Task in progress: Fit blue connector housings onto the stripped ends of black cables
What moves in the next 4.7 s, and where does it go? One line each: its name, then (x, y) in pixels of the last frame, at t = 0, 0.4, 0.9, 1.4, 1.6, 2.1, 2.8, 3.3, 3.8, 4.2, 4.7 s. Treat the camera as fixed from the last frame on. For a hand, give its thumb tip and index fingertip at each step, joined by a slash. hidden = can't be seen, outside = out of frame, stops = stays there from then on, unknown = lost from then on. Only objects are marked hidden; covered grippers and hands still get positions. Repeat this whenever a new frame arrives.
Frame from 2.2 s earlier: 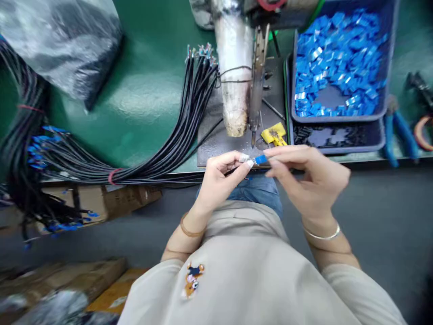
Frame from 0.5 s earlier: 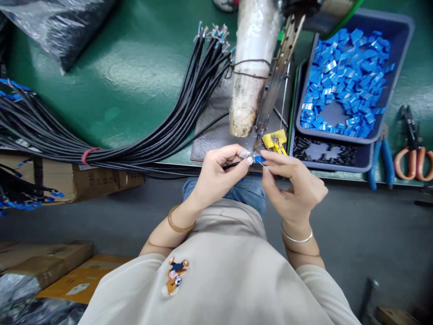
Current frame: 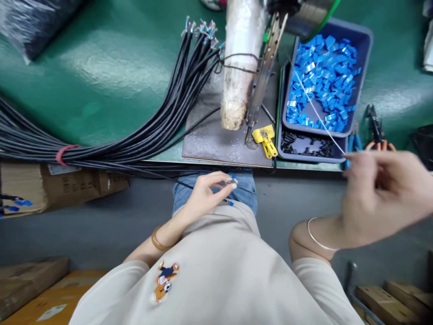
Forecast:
black cable with stripped end: (206, 117) (203, 118) (205, 236) (217, 172) (221, 171) (220, 172) (218, 168) (222, 171) (235, 210) (199, 168) (208, 197)
thin silver solder wire: (319, 117) (315, 106) (311, 95) (250, 150) (245, 141) (244, 143) (238, 140) (242, 141) (309, 145) hidden hidden
left hand: (234, 186)/(234, 186) (206, 133)/(208, 125) (228, 254)/(232, 248) (243, 165)/(238, 164) (245, 166)/(240, 167) (243, 163)/(238, 164) (246, 163)/(240, 166) (243, 171)/(238, 167) (231, 206)/(233, 219) (214, 169)/(211, 164) (222, 200)/(222, 200)
right hand: (349, 151)/(343, 156) (314, 146)/(327, 147) (337, 144)/(343, 139) (258, 164)/(258, 159) (251, 162)/(250, 159) (249, 165)/(246, 163) (248, 159)/(249, 155) (247, 165)/(248, 166) (341, 168)/(341, 160) (332, 113)/(341, 112) (312, 112)/(321, 111)

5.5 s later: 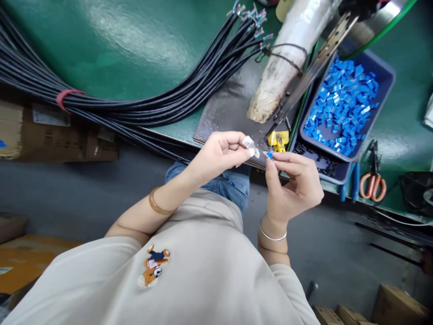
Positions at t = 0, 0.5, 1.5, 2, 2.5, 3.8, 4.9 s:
blue connector housing: (269, 155) (270, 156) (272, 151) (267, 142) (267, 141) (263, 142) (263, 149)
thin silver solder wire: (266, 154) (267, 153) (270, 151) (268, 161) (266, 159) (266, 155) (273, 143)
left hand: (258, 154)/(249, 157) (258, 163)/(250, 164) (257, 153)/(252, 159) (258, 146)/(254, 154) (260, 143)/(255, 152) (259, 144)/(253, 152) (257, 150)/(251, 155)
right hand: (268, 164)/(272, 165) (275, 162)/(277, 164) (270, 160)/(274, 160) (263, 159)/(264, 162) (262, 156)/(263, 160) (264, 157)/(266, 162) (268, 160)/(270, 161)

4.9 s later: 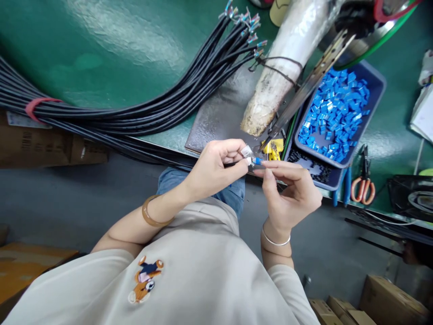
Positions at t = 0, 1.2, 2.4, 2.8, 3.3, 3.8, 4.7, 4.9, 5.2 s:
blue connector housing: (258, 162) (260, 156) (255, 164) (259, 159) (261, 156) (260, 159) (259, 157) (261, 160) (266, 175)
thin silver solder wire: (268, 155) (261, 161) hidden hidden hidden hidden (264, 170) (263, 169) (262, 167)
left hand: (251, 162)/(245, 167) (255, 158)/(248, 161) (253, 165)/(248, 164) (251, 160)/(247, 166) (255, 157)/(251, 162) (253, 161)/(245, 167) (253, 160)/(250, 163) (257, 161)/(250, 168) (255, 180)/(252, 178)

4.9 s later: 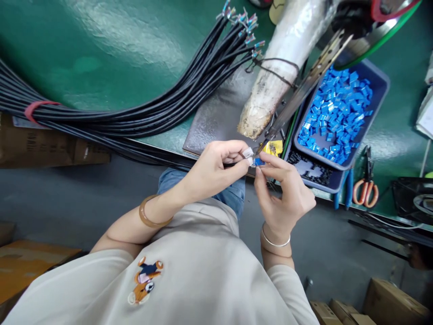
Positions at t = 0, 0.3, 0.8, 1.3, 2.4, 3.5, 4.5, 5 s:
black cable with stripped end: (230, 165) (231, 174) (217, 180) (222, 177) (224, 174) (232, 157) (229, 167) (227, 170)
blue connector housing: (258, 162) (264, 178) (247, 178) (253, 173) (255, 170) (261, 155) (261, 165) (258, 167)
thin silver solder wire: (261, 172) (260, 170) (258, 167) (263, 168) (267, 162) (260, 163) (270, 156) (287, 178)
left hand: (254, 164)/(247, 170) (252, 184)/(249, 181) (239, 183)/(228, 194) (244, 178)/(236, 190) (245, 177)/(238, 187) (253, 159)/(248, 166) (250, 170)/(243, 176) (248, 171)/(244, 177)
right hand: (257, 171)/(259, 174) (265, 179)/(268, 180) (260, 178)/(260, 178) (251, 189)/(244, 173) (256, 181)/(253, 177) (259, 169)/(262, 170) (268, 171)/(266, 167) (297, 185)/(299, 182)

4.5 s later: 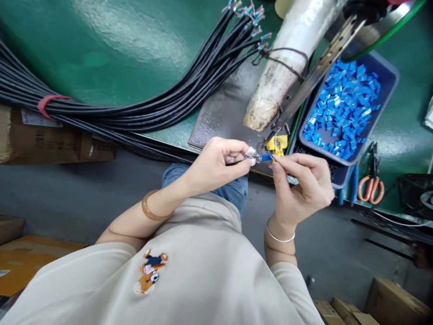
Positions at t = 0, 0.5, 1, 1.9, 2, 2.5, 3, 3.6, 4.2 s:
thin silver solder wire: (275, 149) (293, 170) (266, 161) (265, 158) (265, 156) (263, 158) (266, 159) stops
left hand: (255, 163)/(248, 169) (253, 164)/(249, 170) (255, 154)/(248, 163) (256, 151)/(249, 162) (256, 150)/(250, 161) (257, 153)/(250, 163) (259, 156)/(254, 162) (257, 155)/(254, 163) (256, 161)/(252, 166)
right hand: (273, 164)/(272, 159) (303, 176)/(305, 173) (264, 167)/(267, 167) (265, 164)/(266, 168) (265, 163)/(266, 165) (264, 164)/(265, 169) (265, 166)/(268, 166) (265, 165)/(266, 170) (267, 165)/(270, 166)

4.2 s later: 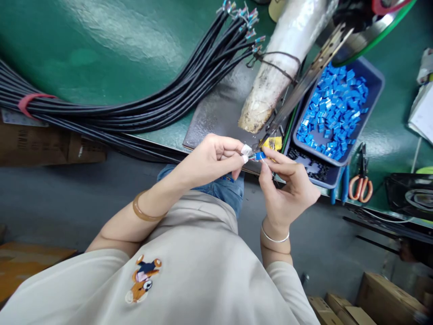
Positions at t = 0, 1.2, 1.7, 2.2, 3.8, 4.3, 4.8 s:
black cable with stripped end: (230, 158) (230, 156) (223, 194) (205, 168) (205, 168) hidden hidden
black cable with stripped end: hidden hidden hidden (211, 78) hidden (217, 212) (221, 164)
blue connector housing: (260, 156) (257, 156) (238, 197) hidden (234, 175) hidden hidden
thin silver solder wire: (263, 162) (257, 161) (296, 178) (352, 201) hidden hidden hidden
left hand: (252, 163)/(248, 168) (257, 155)/(247, 162) (232, 197)/(232, 201) (207, 103)/(204, 91) unknown
right hand: (262, 167)/(265, 167) (256, 165)/(258, 170) (286, 173)/(292, 178) (358, 242)/(318, 216) (313, 177)/(315, 174) (319, 174)/(318, 173) unknown

